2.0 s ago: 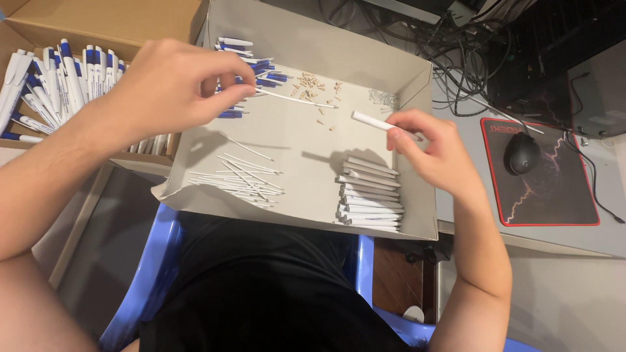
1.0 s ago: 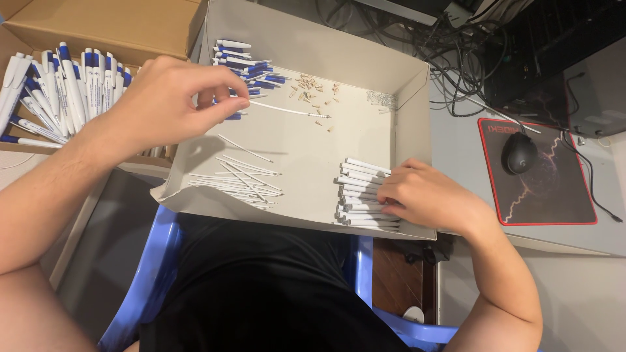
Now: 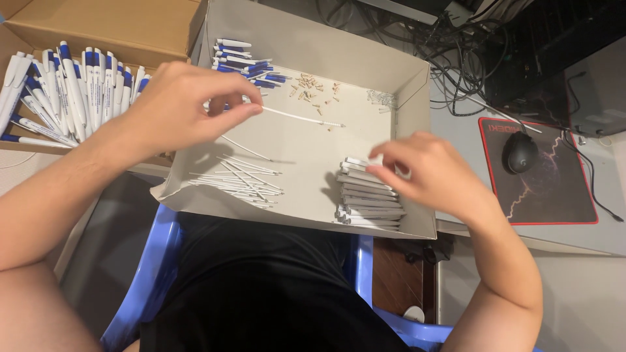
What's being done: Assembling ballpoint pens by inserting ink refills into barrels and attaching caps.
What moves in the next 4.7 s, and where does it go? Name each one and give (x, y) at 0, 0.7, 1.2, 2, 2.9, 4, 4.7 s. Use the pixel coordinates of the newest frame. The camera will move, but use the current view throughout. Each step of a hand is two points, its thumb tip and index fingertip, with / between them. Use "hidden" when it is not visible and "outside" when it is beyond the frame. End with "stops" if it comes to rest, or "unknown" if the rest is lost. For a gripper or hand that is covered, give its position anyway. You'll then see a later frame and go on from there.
thin white ink refill: (299, 117) (292, 132) (246, 160) hidden hidden hidden hidden
white pen with blue top (barrel): hidden hidden hidden hidden hidden (156, 56) (329, 151)
left hand: (256, 107)/(255, 112) (245, 120)/(246, 128) (227, 148)/(216, 153) (221, 142)/(221, 134) (156, 95)/(149, 76) (60, 47)/(27, 48) (294, 151)/(296, 145)
right hand: (370, 171)/(372, 164) (354, 137)/(355, 139) (386, 97)/(383, 96) (399, 93)/(392, 100) (383, 108)/(385, 127) (388, 97)/(380, 104) (357, 162)/(351, 153)

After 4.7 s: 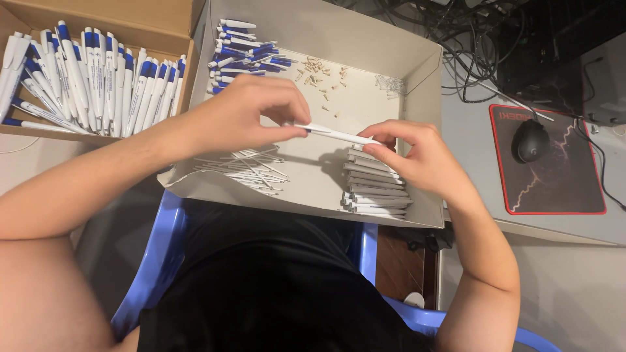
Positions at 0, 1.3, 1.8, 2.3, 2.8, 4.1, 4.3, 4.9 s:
blue and white pen cap: (303, 127) (310, 140) (305, 131) (304, 131) (305, 133) (309, 134) (310, 135) (315, 135)
left hand: (303, 135)/(305, 128) (302, 140)/(304, 160) (302, 135)/(312, 125) (304, 134)/(312, 125) (303, 136)/(313, 128) (304, 138)/(313, 132) (307, 139)/(314, 132) (306, 132)/(306, 140)
right hand: (367, 147)/(361, 138) (370, 137)/(358, 148) (367, 146)/(358, 140) (369, 144)/(358, 144) (373, 137)/(365, 157) (364, 152)/(354, 145) (367, 145)/(353, 150) (366, 150)/(358, 144)

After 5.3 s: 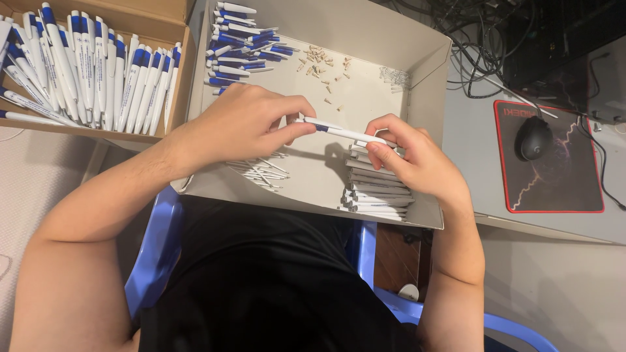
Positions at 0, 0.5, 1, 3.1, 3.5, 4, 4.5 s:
white pen with blue top (barrel): (350, 134) (350, 134) (352, 128) (367, 138) (370, 134) (370, 133) (378, 125)
blue and white pen cap: (317, 126) (318, 127) (319, 118) hidden (240, 11) stops
thin white ink refill: hidden hidden hidden hidden hidden (332, 119) (308, 99)
left hand: (308, 128)/(306, 130) (311, 116)/(298, 141) (305, 115)/(310, 120) unknown
right hand: (373, 145)/(364, 141) (374, 144)/(364, 142) (376, 143)/(366, 140) (381, 146)/(368, 141) (382, 143)/(380, 142) (381, 141)/(379, 141) (388, 136)/(387, 135)

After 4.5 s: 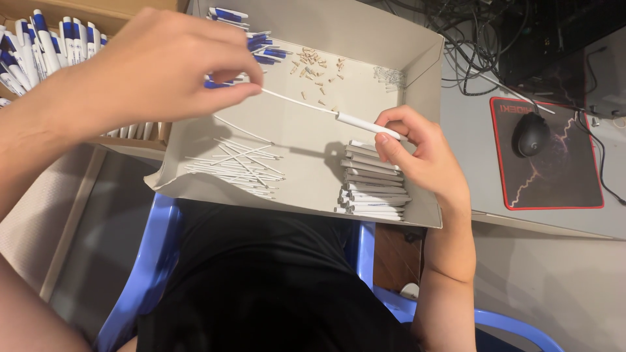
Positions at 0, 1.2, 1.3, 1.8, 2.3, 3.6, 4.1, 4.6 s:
white pen with blue top (barrel): (370, 126) (442, 77) (441, 76) (376, 170) (370, 184) (368, 185) hidden hidden
thin white ink refill: (298, 102) (245, 155) (243, 158) hidden hidden hidden hidden hidden
white pen with blue top: hidden hidden hidden hidden hidden (159, 96) (146, 77) (205, 92)
left hand: (254, 83)/(248, 87) (202, 131)/(176, 150) (193, 132)/(166, 148) (209, 94)/(205, 90) (134, 57)/(124, 52) (162, 65)/(166, 55) (143, 26)/(149, 23) unknown
right hand: (379, 137)/(379, 136) (448, 85)/(444, 80) (449, 83)/(447, 76) (393, 172)/(384, 169) (391, 186)/(385, 183) (396, 197)/(402, 197) (391, 196)/(398, 192) (394, 166)/(397, 162)

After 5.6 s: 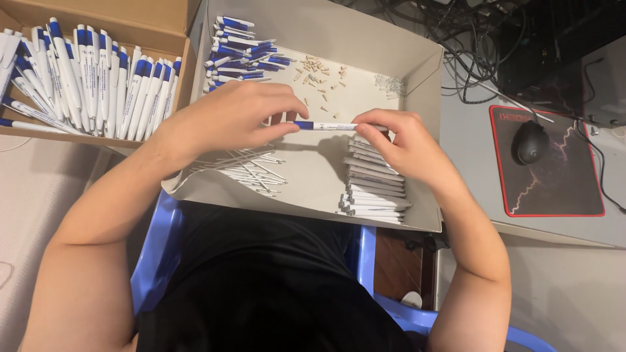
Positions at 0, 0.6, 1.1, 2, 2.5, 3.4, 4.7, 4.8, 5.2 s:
left hand: (298, 127)/(298, 121) (302, 128)/(304, 123) (305, 134)/(306, 131) (306, 143)/(313, 126) (304, 135)/(312, 127) stops
right hand: (360, 122)/(346, 124) (356, 135)/(349, 132) (358, 132)/(350, 147) (359, 130)/(350, 140) (363, 128)/(350, 138) (362, 130)/(351, 142) (361, 134)/(348, 139) (362, 132)/(350, 144) (357, 140)/(349, 136)

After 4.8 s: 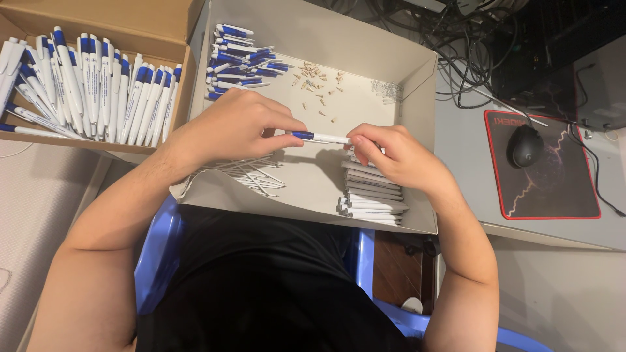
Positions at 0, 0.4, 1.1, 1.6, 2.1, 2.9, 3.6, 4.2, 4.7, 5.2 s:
left hand: (301, 142)/(309, 136) (301, 141)/(310, 135) (302, 143)/(310, 136) (301, 143)/(309, 136) (301, 143)/(309, 136) (302, 138)/(313, 128) (298, 128)/(299, 139) (299, 133)/(304, 132) (297, 125)/(293, 144) (301, 124)/(295, 142)
right hand: (359, 137)/(347, 149) (354, 145)/(346, 141) (355, 142)/(344, 146) (354, 145)/(345, 143) stops

